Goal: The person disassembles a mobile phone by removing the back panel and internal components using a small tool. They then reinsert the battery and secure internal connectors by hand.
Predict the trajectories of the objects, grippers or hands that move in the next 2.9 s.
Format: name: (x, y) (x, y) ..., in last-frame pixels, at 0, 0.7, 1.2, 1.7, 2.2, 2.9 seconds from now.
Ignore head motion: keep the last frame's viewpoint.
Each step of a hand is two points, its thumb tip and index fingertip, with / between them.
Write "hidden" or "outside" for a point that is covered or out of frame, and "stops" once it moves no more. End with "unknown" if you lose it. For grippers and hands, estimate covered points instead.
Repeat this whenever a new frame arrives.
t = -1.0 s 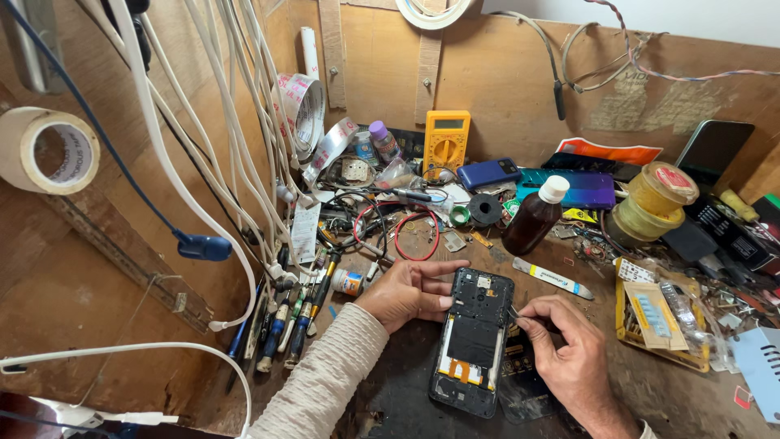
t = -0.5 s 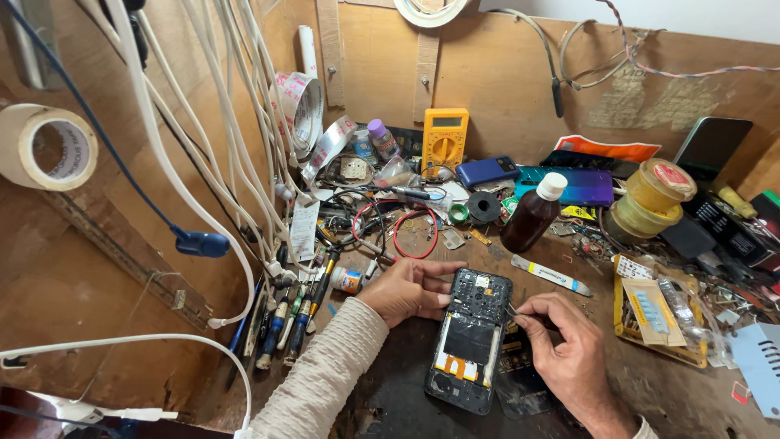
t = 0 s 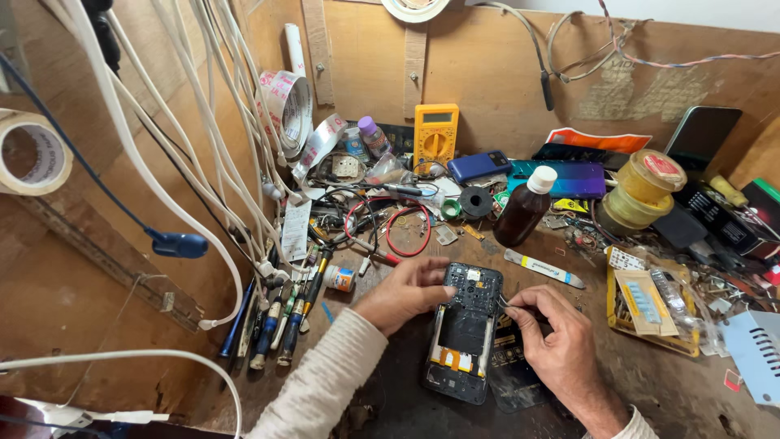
opened black smartphone: (464, 333) (471, 321) (466, 320) (460, 317) (464, 324) (453, 297)
small metal tweezers: (507, 304) (509, 304) (510, 308) (509, 306) (539, 313) (519, 304)
left hand: (451, 295)/(448, 264) (512, 320)/(436, 251) (497, 317)/(445, 253) (495, 313)/(451, 252) (497, 336)/(480, 263) (481, 319)/(481, 243)
right hand: (511, 309)/(516, 306) (518, 311)/(520, 304) (515, 311)/(519, 305) (517, 312)/(519, 305) (549, 321)/(551, 314) (528, 308)/(529, 300)

